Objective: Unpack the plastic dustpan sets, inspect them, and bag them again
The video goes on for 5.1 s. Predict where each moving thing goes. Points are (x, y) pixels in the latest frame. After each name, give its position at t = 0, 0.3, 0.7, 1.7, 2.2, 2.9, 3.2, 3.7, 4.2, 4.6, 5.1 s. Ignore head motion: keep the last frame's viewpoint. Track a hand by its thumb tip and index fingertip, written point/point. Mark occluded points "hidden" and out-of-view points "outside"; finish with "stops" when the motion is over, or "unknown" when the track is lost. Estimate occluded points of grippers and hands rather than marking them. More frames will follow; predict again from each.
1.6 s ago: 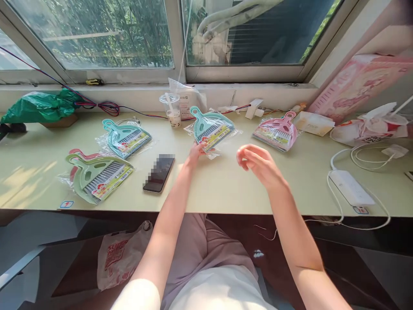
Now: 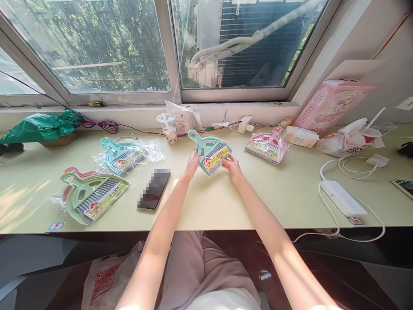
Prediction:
teal dustpan: (210, 152) (201, 153) (217, 154) (201, 160) (218, 161) (220, 164) (219, 163) (198, 153) (200, 155) (199, 153) (207, 155)
teal hand brush: (212, 153) (203, 155) (218, 157) (228, 158) (216, 167) (220, 167) (219, 166) (200, 155) (202, 157) (201, 154) (207, 156)
yellow label card: (216, 159) (222, 194) (222, 194) (222, 194) (222, 194) (222, 194) (222, 194) (218, 196) (220, 181) (211, 158) (210, 162)
left hand: (200, 150)/(202, 147) (190, 149)/(193, 147) (215, 164)/(213, 151) (191, 150)/(193, 154) (216, 160)/(216, 155) (217, 160)/(217, 155) (214, 160)/(215, 157) (194, 154)/(192, 153) (196, 155)/(195, 154) (198, 154)/(197, 152) (205, 157)/(202, 155)
right hand: (221, 159)/(223, 156) (227, 164)/(225, 160) (215, 161)/(214, 154) (230, 153)/(232, 155) (219, 158)/(218, 159) (222, 156)/(223, 154) (222, 155)/(223, 152) (223, 199)/(218, 191) (216, 177)/(217, 177) (213, 152)/(214, 156) (212, 154)/(215, 161)

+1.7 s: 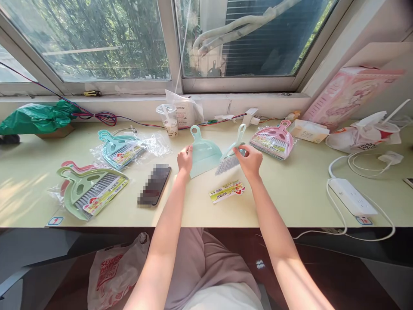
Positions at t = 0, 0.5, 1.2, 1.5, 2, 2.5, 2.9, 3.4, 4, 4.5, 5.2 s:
teal dustpan: (204, 155) (222, 156) (224, 159) (223, 158) (200, 148) (203, 149) (201, 147) (210, 150) (208, 147) (205, 148) (210, 145)
teal hand brush: (232, 153) (220, 162) (224, 163) (223, 161) (202, 150) (204, 151) (203, 148) (210, 151) (209, 148) (205, 149) (210, 146)
yellow label card: (226, 192) (226, 192) (226, 192) (226, 192) (221, 194) (225, 178) (214, 153) (214, 158) (214, 154) (209, 155) (214, 151)
clear plastic bag: (154, 146) (154, 146) (154, 146) (154, 146) (154, 146) (154, 146) (154, 146) (154, 146) (154, 146) (154, 146) (145, 143)
left hand: (193, 144)/(195, 148) (220, 156)/(220, 150) (220, 156)/(221, 150) (218, 155)/(219, 151) (196, 149)/(195, 147) (198, 149)/(197, 148) (200, 148)/(200, 146) (208, 152)/(205, 149) (208, 157)/(201, 147) (203, 157)/(201, 150) (148, 152)/(147, 148)
right hand: (235, 148)/(237, 150) (223, 153)/(222, 154) (226, 152)/(227, 149) (226, 150)/(227, 147) (227, 196)/(221, 188) (220, 174)/(220, 173) (217, 147)/(218, 150) (215, 149)/(218, 156) (218, 150)/(224, 149) (211, 154)/(213, 152) (215, 151)/(218, 150)

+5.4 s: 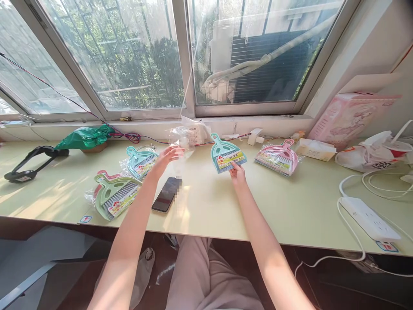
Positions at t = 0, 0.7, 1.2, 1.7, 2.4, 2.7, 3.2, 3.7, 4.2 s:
teal dustpan: (226, 154) (252, 169) (255, 167) (256, 167) (244, 170) (239, 171) (240, 164) (246, 162) (251, 161)
teal hand brush: (227, 155) (254, 169) (256, 167) (258, 167) (246, 171) (240, 171) (241, 165) (246, 163) (252, 163)
yellow label card: (230, 159) (259, 172) (261, 170) (263, 171) (252, 174) (244, 175) (245, 170) (248, 169) (254, 168)
clear plastic bag: (183, 140) (204, 173) (204, 143) (224, 169) (215, 157) (222, 151) (227, 149) (236, 153) (243, 154)
left hand: (176, 150)/(179, 148) (225, 179)/(219, 167) (207, 160)/(200, 154) (213, 170)/(216, 168) (217, 165)/(218, 165) (225, 167)/(228, 162) (217, 157)/(220, 157) unknown
right hand: (231, 162)/(233, 161) (261, 173)/(263, 171) (262, 173)/(266, 171) (264, 172)/(267, 170) (253, 173)/(255, 171) (246, 174)/(246, 172) (247, 172)/(248, 171) (251, 171)/(253, 170) (254, 171)/(256, 171)

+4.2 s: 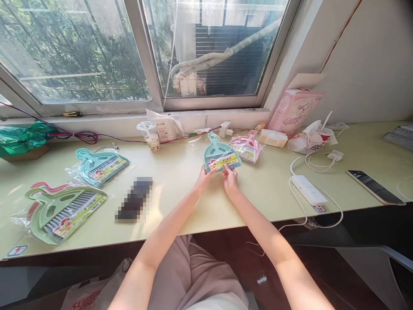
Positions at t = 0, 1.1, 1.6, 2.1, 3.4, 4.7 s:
teal dustpan: (220, 154) (199, 175) (197, 181) (209, 163) (214, 162) (199, 167)
teal hand brush: (221, 156) (201, 175) (200, 182) (210, 164) (215, 163) (200, 167)
yellow label card: (223, 161) (212, 180) (210, 185) (216, 172) (218, 167) (202, 171)
clear plastic bag: (212, 148) (192, 174) (190, 180) (206, 163) (213, 163) (199, 170)
right hand: (223, 164)/(226, 164) (213, 170)/(209, 170) (209, 174)/(206, 174) (220, 164)/(219, 165) (218, 168)/(222, 166) (216, 169)/(214, 168)

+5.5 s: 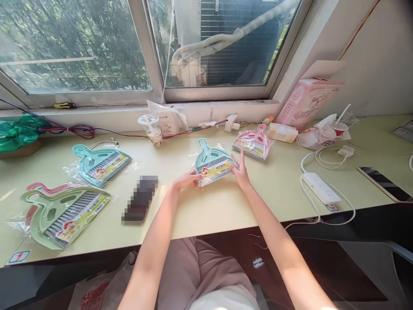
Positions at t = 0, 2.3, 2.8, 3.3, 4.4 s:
teal dustpan: (212, 163) (262, 131) (254, 133) (255, 134) (257, 139)
teal hand brush: (213, 164) (260, 133) (253, 134) (255, 135) (256, 141)
yellow label card: (215, 171) (257, 138) (251, 139) (254, 141) (256, 145)
clear plastic bag: (212, 165) (259, 134) (253, 135) (254, 136) (256, 141)
left hand: (207, 177)/(208, 173) (246, 144)/(245, 145) (242, 141)/(241, 138) (240, 142)/(238, 143) (250, 143)/(243, 131)
right hand: (229, 163)/(229, 154) (269, 144)/(269, 144) (267, 145)/(266, 142) (270, 146)/(268, 142) (277, 148)/(277, 141)

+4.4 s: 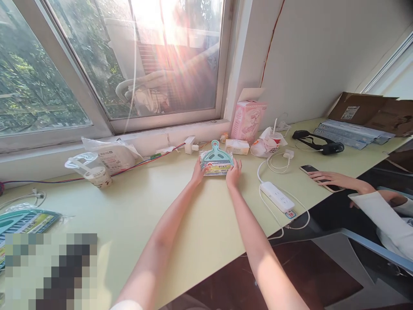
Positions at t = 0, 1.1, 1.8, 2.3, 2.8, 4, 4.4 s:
teal dustpan: (216, 160) hidden (216, 175) stops
teal hand brush: (216, 162) hidden (216, 177) stops
yellow label card: (216, 167) hidden (217, 184) stops
clear plastic bag: (216, 162) hidden (216, 177) stops
green dustpan set: hidden outside outside outside (110, 180) (153, 186) (160, 186)
clear plastic bag: hidden outside outside outside (105, 180) (149, 188) (156, 187)
left hand: (209, 166)/(201, 155) (188, 172)/(181, 162) outside outside (77, 203)/(86, 198) (145, 204)/(147, 192) (137, 194)/(153, 190)

